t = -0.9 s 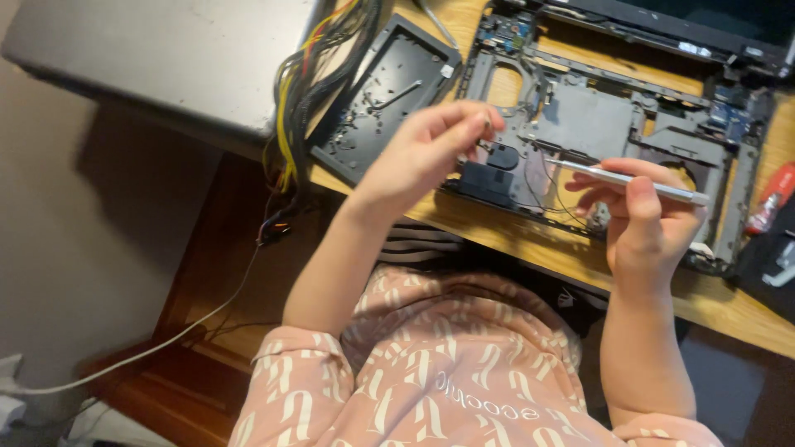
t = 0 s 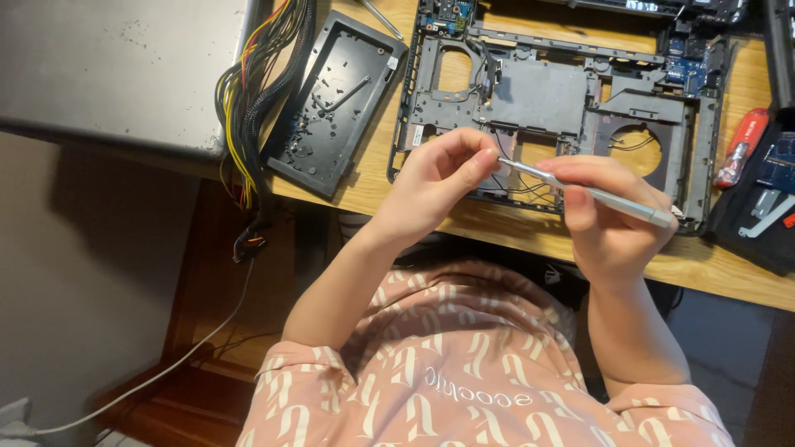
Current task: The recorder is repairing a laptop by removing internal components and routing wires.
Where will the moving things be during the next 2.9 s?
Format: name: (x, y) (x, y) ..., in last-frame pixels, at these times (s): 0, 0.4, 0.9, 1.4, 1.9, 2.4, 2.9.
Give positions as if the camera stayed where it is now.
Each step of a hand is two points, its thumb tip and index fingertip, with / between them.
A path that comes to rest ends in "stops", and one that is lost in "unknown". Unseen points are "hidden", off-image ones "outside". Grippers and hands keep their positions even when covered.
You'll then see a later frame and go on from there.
silver precision screwdriver: (589, 191) (595, 187) (595, 189) (579, 155) (475, 166) (464, 165) (453, 170)
left hand: (491, 158)/(499, 158) (491, 166)/(497, 159) (493, 169)/(502, 158) (476, 233)/(486, 199) (475, 235)/(477, 206) (474, 235)/(473, 215) (477, 237)/(475, 214)
right hand: (568, 179)/(561, 175) (573, 181)/(569, 177) (575, 180)/(570, 178) (559, 152)/(555, 150) (456, 164)/(454, 163) (444, 167)/(448, 164) (433, 175)/(442, 167)

